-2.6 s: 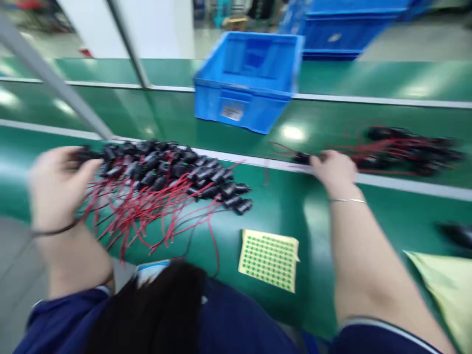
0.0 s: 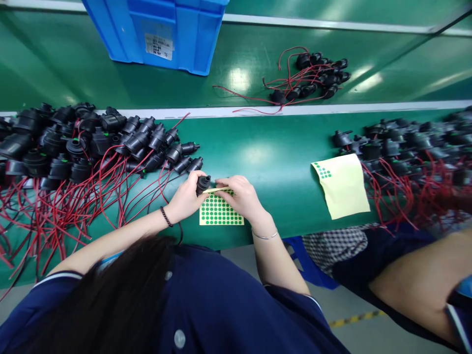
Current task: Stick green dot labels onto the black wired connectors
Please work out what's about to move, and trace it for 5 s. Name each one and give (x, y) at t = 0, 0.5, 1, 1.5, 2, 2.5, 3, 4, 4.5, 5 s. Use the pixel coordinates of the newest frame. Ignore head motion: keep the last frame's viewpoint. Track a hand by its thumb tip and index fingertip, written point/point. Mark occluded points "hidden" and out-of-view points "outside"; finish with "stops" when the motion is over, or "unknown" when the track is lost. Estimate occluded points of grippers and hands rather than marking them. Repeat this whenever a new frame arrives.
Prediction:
black wired connector: (203, 183) (199, 181) (198, 181) (196, 188) (198, 191) (200, 193) (199, 194) (193, 193) (195, 195) (195, 197)
left hand: (206, 193)/(204, 178) (202, 188)/(198, 175) (204, 189)/(200, 176) (200, 191)/(201, 182) (201, 195)/(203, 185) (203, 194)/(204, 187) (203, 195)/(203, 187) (197, 192)/(197, 185) (198, 193)/(200, 187) (198, 194)/(200, 189)
right hand: (216, 191)/(213, 184) (216, 190)/(214, 191) (218, 191)/(217, 193) (209, 192)/(210, 192) (207, 194)/(214, 190) (206, 196)/(215, 189) (204, 199)/(209, 188) (204, 194)/(201, 197) (205, 196)/(198, 200) (206, 196)/(201, 197)

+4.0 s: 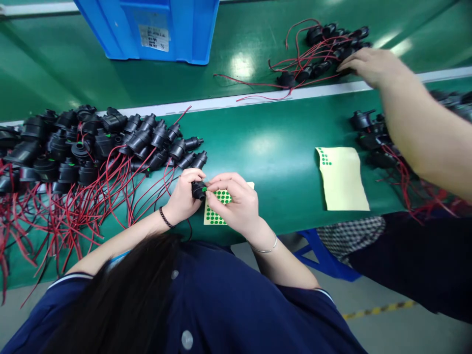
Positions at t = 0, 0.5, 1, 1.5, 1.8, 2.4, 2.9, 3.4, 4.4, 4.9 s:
black wired connector: (198, 190) (200, 192) (201, 194) (201, 193) (202, 194) (199, 190) (204, 192) (202, 191) (163, 170) (41, 143)
left hand: (202, 188)/(202, 181) (204, 190)/(205, 183) (204, 191)/(205, 186) (204, 190)/(206, 186) (205, 191)/(206, 188) (205, 189)/(203, 182) (203, 191)/(208, 185) (203, 191)/(206, 184) (170, 176)/(155, 160) (58, 142)/(38, 142)
right hand: (210, 190)/(207, 193) (211, 193)/(204, 197) (212, 192)/(207, 194) (211, 194)/(206, 195) (212, 195)/(207, 195) (208, 192)/(204, 192) (210, 191)/(209, 195) (210, 190)/(207, 193) (217, 185)/(210, 160) (240, 137)/(236, 127)

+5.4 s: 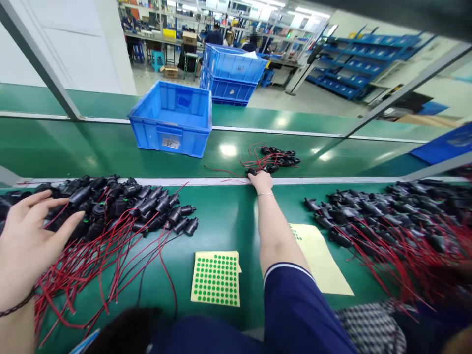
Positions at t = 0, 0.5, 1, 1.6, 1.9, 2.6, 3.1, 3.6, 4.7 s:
yellow sheet of green dot labels: (216, 278) (216, 278) (214, 275) (209, 275) (210, 270) (208, 265) (207, 265) (212, 244) (212, 244)
black wired connector: (251, 172) (196, 200) (187, 255) (197, 257) (192, 245) (190, 244) (187, 247) (185, 258) (187, 261)
green dot label: hidden hidden hidden hidden hidden hidden (207, 246) (193, 259) hidden
left hand: (79, 209)/(74, 201) (196, 214)/(191, 191) (192, 266)/(189, 256) (193, 261)/(200, 257) (194, 252)/(194, 246) (194, 251)/(192, 243) (196, 259)/(191, 246) (191, 265)/(186, 251) (192, 265)/(191, 255)
right hand: (248, 172)/(253, 173) (198, 204)/(200, 195) (214, 267)/(211, 247) (212, 255)/(210, 247) (208, 250)/(206, 250) (213, 248)/(213, 252) (208, 247)/(210, 248) (194, 259)/(196, 258) (192, 267)/(199, 257)

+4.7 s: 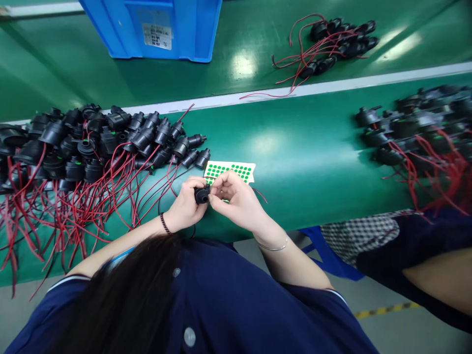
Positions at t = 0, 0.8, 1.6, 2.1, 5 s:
right hand: (208, 199)/(215, 190) (211, 202)/(215, 191) (216, 198)/(214, 201) (214, 201)/(208, 199) unknown

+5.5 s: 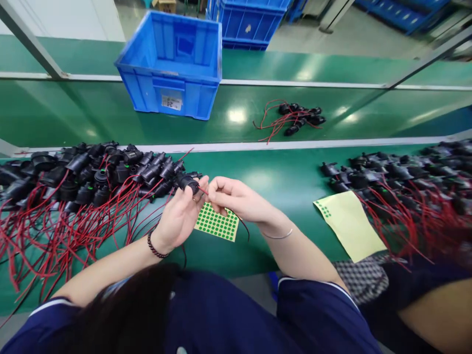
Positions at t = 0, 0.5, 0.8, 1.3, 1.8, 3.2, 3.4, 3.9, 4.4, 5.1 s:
yellow sheet of green dot labels: (218, 220) (220, 215) (220, 217) (217, 222) (217, 223) (212, 226) (216, 229) (212, 234) (210, 234) (221, 212)
black wired connector: (189, 184) (183, 203) (194, 212) (191, 213) (190, 215) (188, 205) (186, 204) (189, 210) (187, 208) (189, 213)
left hand: (196, 182)/(205, 181) (198, 215)/(191, 209) (207, 222)/(200, 216) (201, 218)/(196, 214) (200, 215)/(196, 213) (203, 210)/(191, 204) (194, 210)/(185, 202) (202, 215)/(192, 207) (203, 215)/(191, 206) (190, 218)/(191, 209)
right hand: (204, 194)/(211, 198) (240, 214)/(243, 217) (239, 209)/(243, 201) (218, 222)/(217, 205) (220, 217)/(220, 209) (221, 211)/(220, 214) (227, 206)/(228, 206) (206, 217)/(204, 214) (205, 214)/(206, 217) (196, 217)/(200, 221)

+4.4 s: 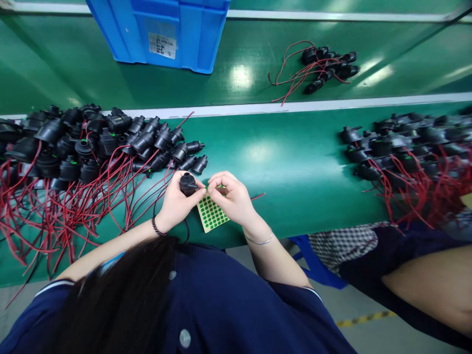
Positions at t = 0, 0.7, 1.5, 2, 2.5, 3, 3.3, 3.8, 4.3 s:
yellow sheet of green dot labels: (214, 209) (225, 185) stops
black wired connector: (188, 184) (190, 189) (194, 191) (189, 193) (193, 194) (191, 191) (192, 193) (188, 189) (188, 187)
green dot label: (207, 185) hidden hidden (196, 196) (199, 194) (196, 191) (198, 192) (192, 189) (192, 187)
left hand: (206, 190)/(192, 181) (191, 193)/(192, 184) (194, 191)/(197, 186) (195, 194)/(192, 187) (199, 196)/(196, 185) (195, 192)/(192, 184) (197, 193)/(195, 186) (194, 192)/(189, 183) (195, 190)/(188, 180)
right hand: (208, 189)/(210, 192) (198, 193)/(203, 197) (199, 197)/(202, 197) (193, 200)/(196, 191) (196, 199)/(200, 187) (202, 195)/(199, 195) (202, 194)/(199, 196) (199, 196)/(193, 189) (205, 197)/(197, 183)

